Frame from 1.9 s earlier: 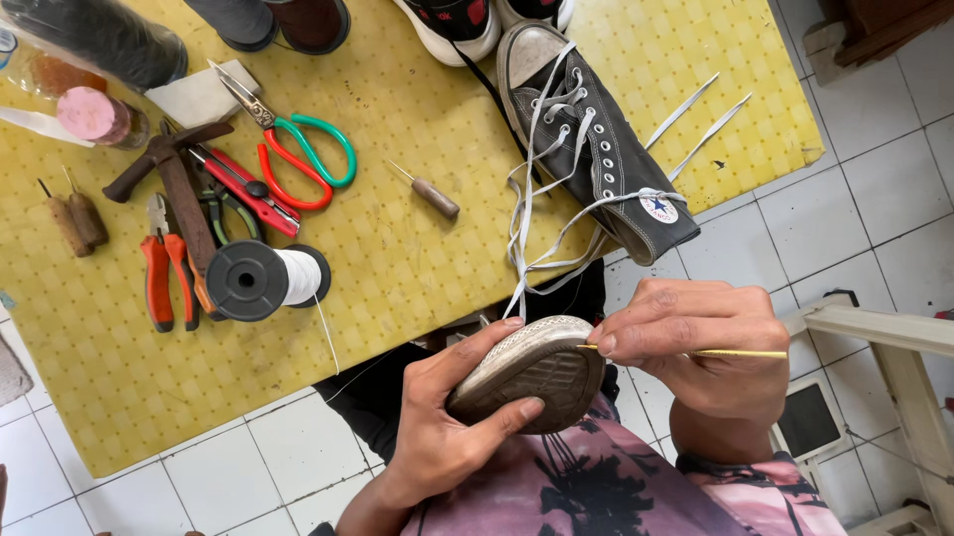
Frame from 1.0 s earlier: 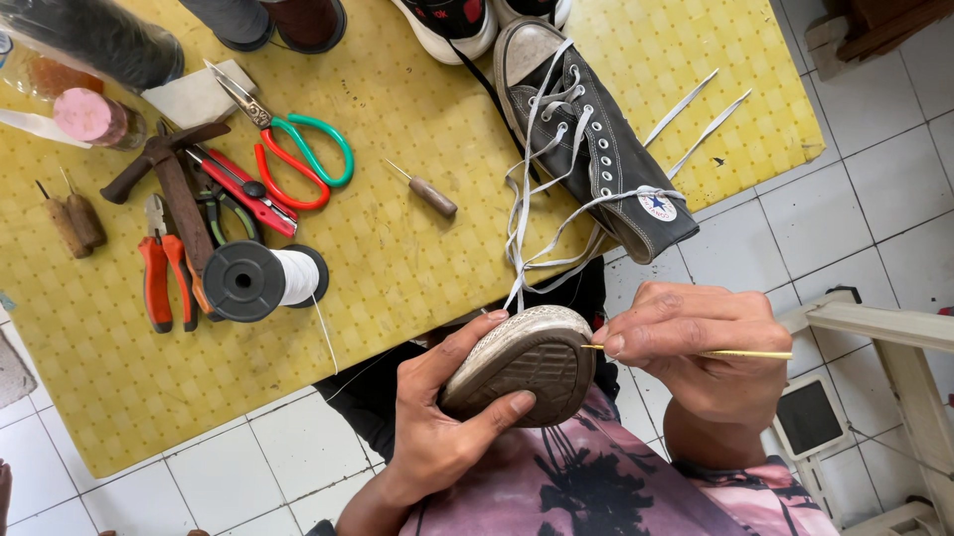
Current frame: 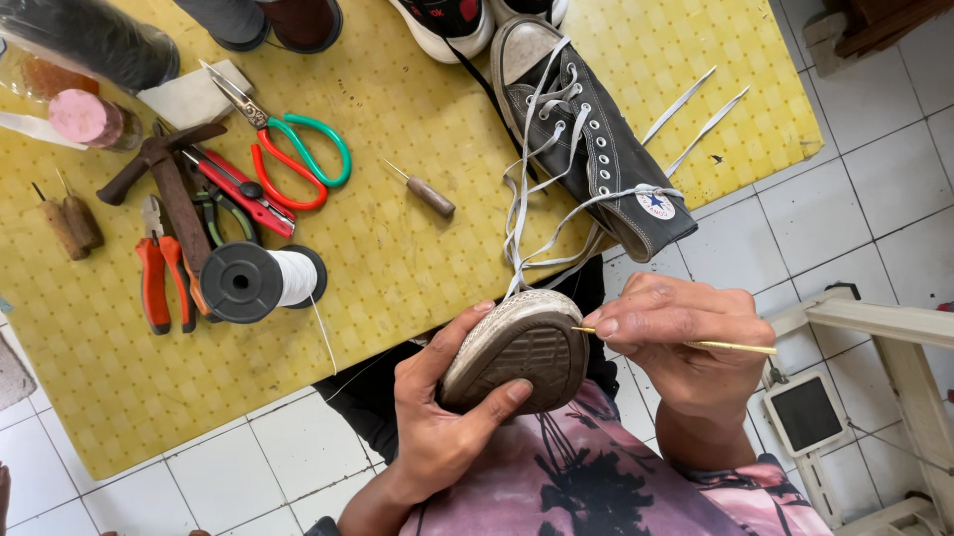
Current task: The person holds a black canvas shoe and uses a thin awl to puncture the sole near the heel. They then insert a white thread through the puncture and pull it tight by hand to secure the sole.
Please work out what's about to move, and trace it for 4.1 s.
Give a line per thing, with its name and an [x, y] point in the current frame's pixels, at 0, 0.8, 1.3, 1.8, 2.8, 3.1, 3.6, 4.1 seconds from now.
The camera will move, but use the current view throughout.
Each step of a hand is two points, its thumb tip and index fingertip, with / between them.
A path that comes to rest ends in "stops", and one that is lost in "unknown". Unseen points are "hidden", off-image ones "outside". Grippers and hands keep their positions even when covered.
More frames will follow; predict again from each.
black canvas shoe with brown sole: [517, 357] [518, 351] [509, 346] [500, 337] [495, 323] [484, 318] [475, 313] [468, 312]
thin brass needle tool: [675, 341] [669, 337] [661, 343] [647, 337] [629, 312] [621, 326] [611, 322] [605, 319]
left hand: [526, 392]/[490, 319] [529, 385]/[486, 310] [519, 380]/[472, 304] [508, 371]/[456, 292] [496, 349]/[442, 274] [486, 341]/[427, 270] [471, 334]/[412, 266] [463, 329]/[400, 264]
right hand: [604, 350]/[607, 340] [596, 336]/[603, 333] [590, 340]/[596, 339] [577, 336]/[585, 334] [567, 313]/[571, 308] [561, 327]/[566, 323] [550, 324]/[555, 321] [547, 320]/[549, 317]

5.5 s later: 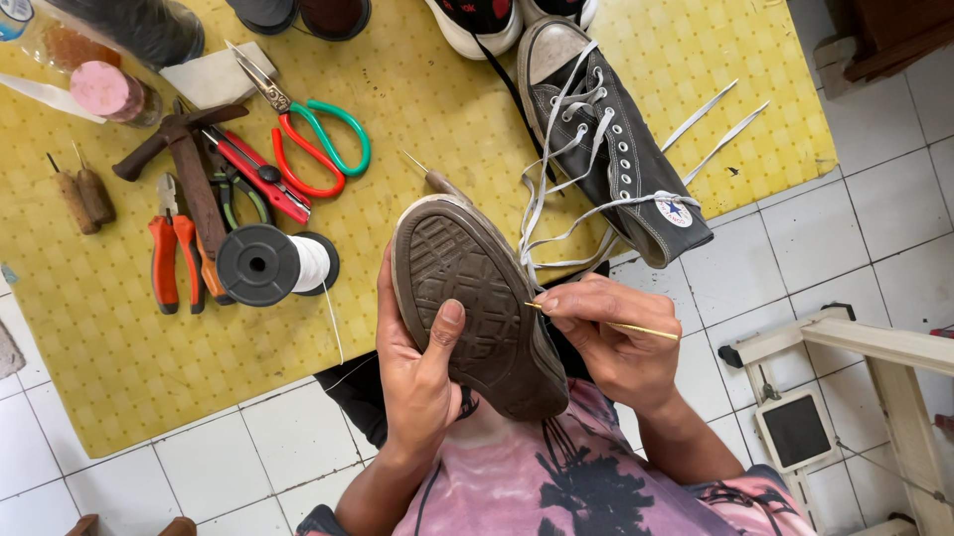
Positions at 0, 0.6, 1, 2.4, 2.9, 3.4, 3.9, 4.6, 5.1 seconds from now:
black canvas shoe with brown sole: [474, 305] [470, 299] [466, 301] [410, 319] [415, 312] [441, 316] [450, 309] [468, 288] [505, 253]
awl with light wooden handle: [75, 201] [75, 201] [75, 201] [75, 201] [75, 201] hidden hidden [618, 275] [594, 270]
left hand: [453, 311]/[399, 252] [448, 307]/[390, 251] [437, 303]/[390, 251] [421, 340]/[393, 286] [429, 346]/[414, 281] [446, 349]/[441, 279] [456, 335]/[449, 275] [466, 277]/[468, 245] [500, 241]/[490, 215]
right hand: [550, 322]/[549, 318] [548, 324]/[546, 322] [552, 341]/[549, 341] [245, 167]/[236, 169] [92, 183]/[86, 196] [81, 230]/[75, 198] [23, 218]/[22, 196] [594, 293]/[571, 287] [592, 265]/[575, 230]

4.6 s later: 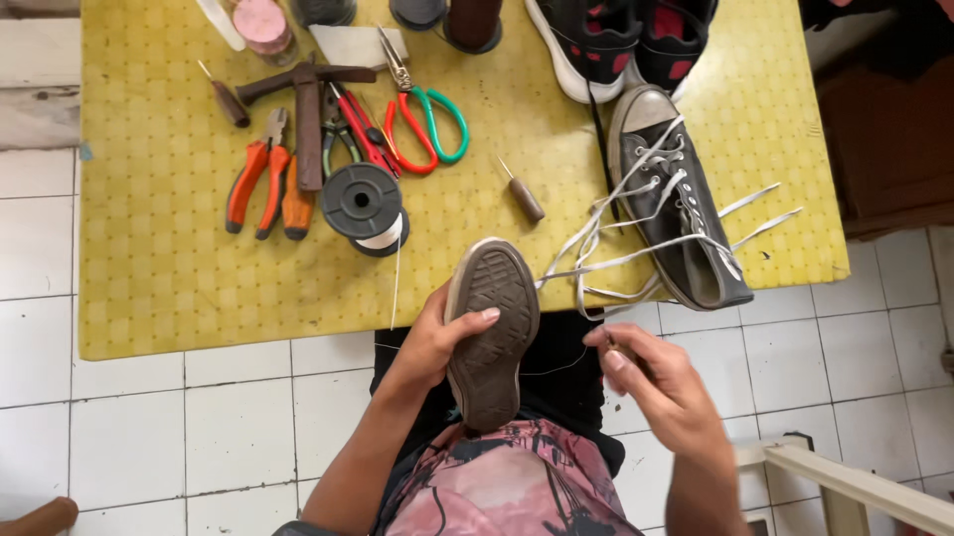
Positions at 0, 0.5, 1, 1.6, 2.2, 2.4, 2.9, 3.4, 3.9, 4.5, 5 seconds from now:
black canvas shoe with brown sole: [492, 331] [531, 310] [540, 326] [548, 334] [539, 334] stops
awl with light wooden handle: [623, 357] [600, 348] [591, 360] [597, 377] [594, 380] [593, 380] stops
left hand: [496, 320]/[501, 293] [532, 298]/[525, 273] [550, 320]/[533, 275] [554, 331]/[542, 299] [544, 323]/[533, 294] [543, 321]/[532, 294] [547, 324]/[534, 291] [543, 327]/[531, 289] [543, 326]/[527, 273] [547, 326]/[535, 283] [548, 328]/[536, 286]
right hand: [610, 364]/[589, 354] [609, 340]/[602, 306] [591, 346]/[585, 325] [591, 358]/[592, 341] [596, 354]/[591, 337] [596, 353]/[591, 336] [595, 352]/[593, 335] [594, 351]/[590, 337] stops

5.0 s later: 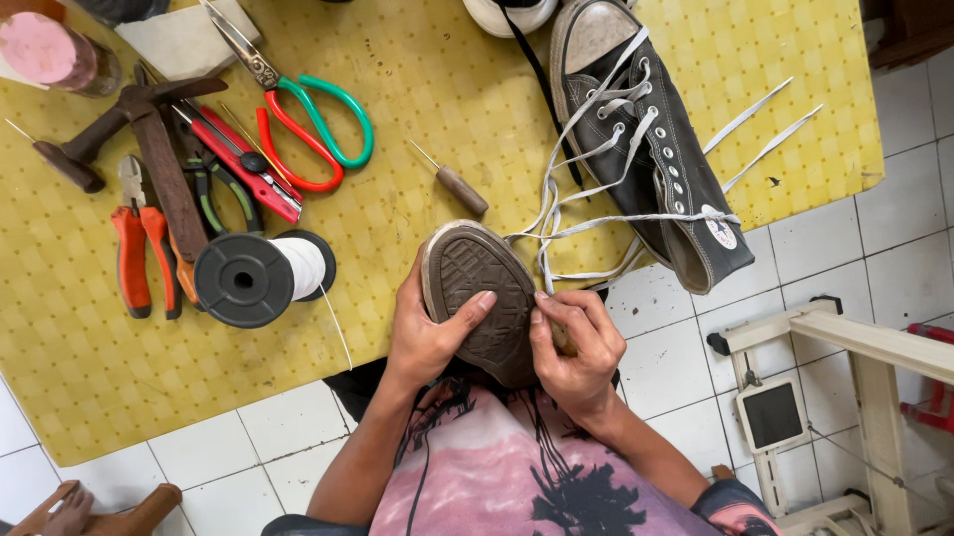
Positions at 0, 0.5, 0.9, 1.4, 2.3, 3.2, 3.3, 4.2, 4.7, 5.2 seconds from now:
black canvas shoe with brown sole: [481, 301] [480, 299] [479, 300] [479, 301] [464, 347] [471, 368] [472, 372] [477, 391] [480, 390] [481, 400]
awl with light wooden handle: [560, 335] [557, 334] [555, 333] [557, 331] [571, 387] [579, 399] [583, 404] [590, 417] stops
left hand: [489, 301]/[466, 252] [489, 302]/[469, 254] [491, 301]/[470, 252] [475, 288]/[462, 250] [470, 359]/[467, 310] [482, 385]/[468, 321] [485, 392]/[472, 325] [492, 418]/[470, 336] [498, 415]/[472, 336] [496, 429]/[473, 343]
right hand: [544, 312]/[537, 305] [542, 311]/[537, 305] [540, 309]/[539, 307] [540, 309]/[539, 306] [545, 359]/[549, 351] [553, 369]/[559, 364] [555, 374]/[565, 369] [563, 388]/[572, 376] stops

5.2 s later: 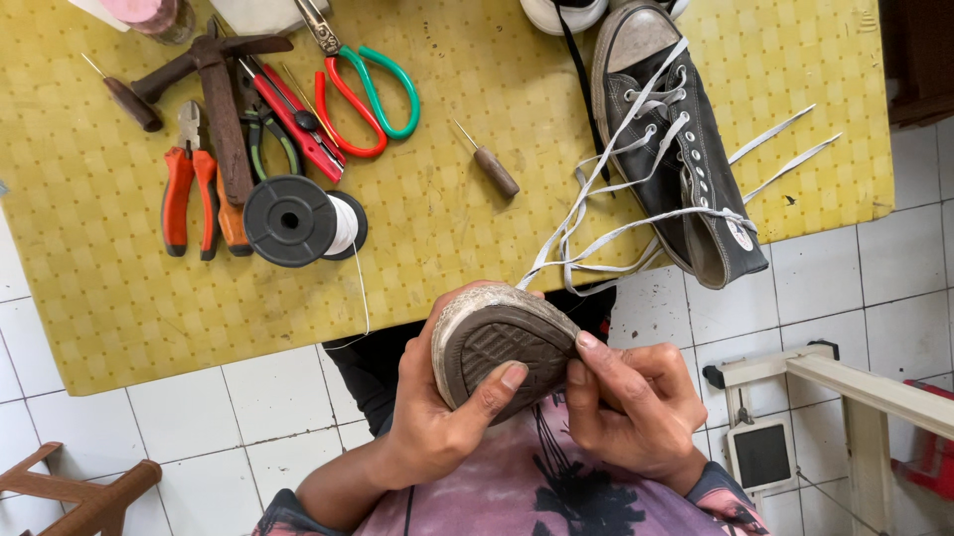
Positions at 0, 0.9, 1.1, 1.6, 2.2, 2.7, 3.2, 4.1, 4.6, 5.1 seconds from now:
awl with light wooden handle: [604, 392] [600, 378] [601, 377] [599, 380] [598, 373] stops
left hand: [519, 379]/[502, 301] [522, 361]/[504, 295] [523, 360]/[507, 297] [525, 365]/[507, 299] [530, 362]/[516, 300] [530, 365]/[513, 303] [533, 368]/[516, 302] stops
right hand: [585, 361]/[593, 345] [575, 347]/[583, 341] [576, 345]/[583, 341] [576, 349]/[583, 340] [575, 346]/[581, 337] [574, 342]/[585, 321] [574, 344]/[578, 332] [577, 344]/[583, 326] [572, 340]/[577, 327] [568, 338]/[575, 331]

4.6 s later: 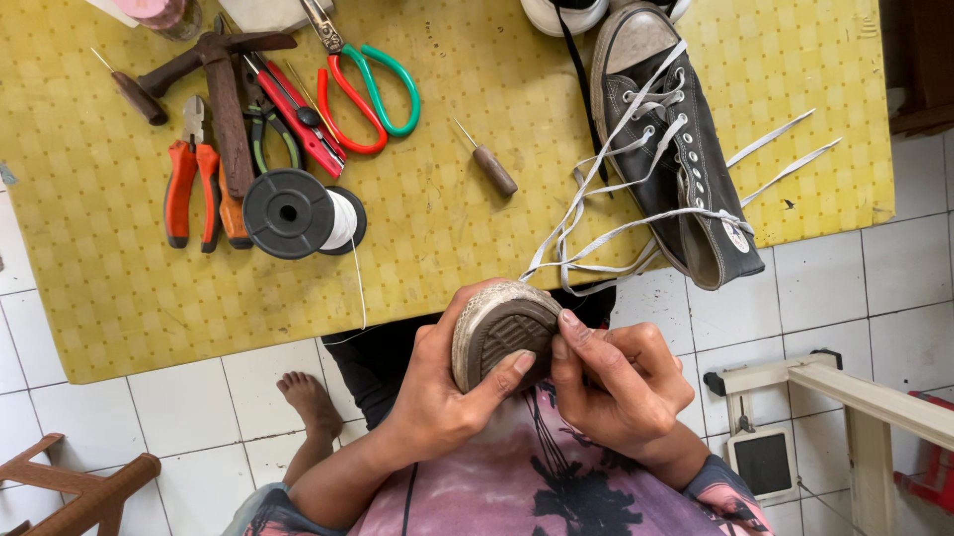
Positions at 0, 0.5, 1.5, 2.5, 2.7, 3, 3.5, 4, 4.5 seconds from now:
black canvas shoe with brown sole: [508, 339] [505, 342] [505, 346] [500, 348] [500, 347] [499, 349] [497, 352] [500, 359] [499, 362]
left hand: [531, 367]/[516, 301] [530, 368]/[515, 305] [532, 376]/[519, 307] [528, 380]/[518, 309] [528, 380]/[520, 312] [528, 381]/[523, 313] [528, 385]/[525, 315] [531, 391]/[532, 324] [528, 393]/[532, 329]

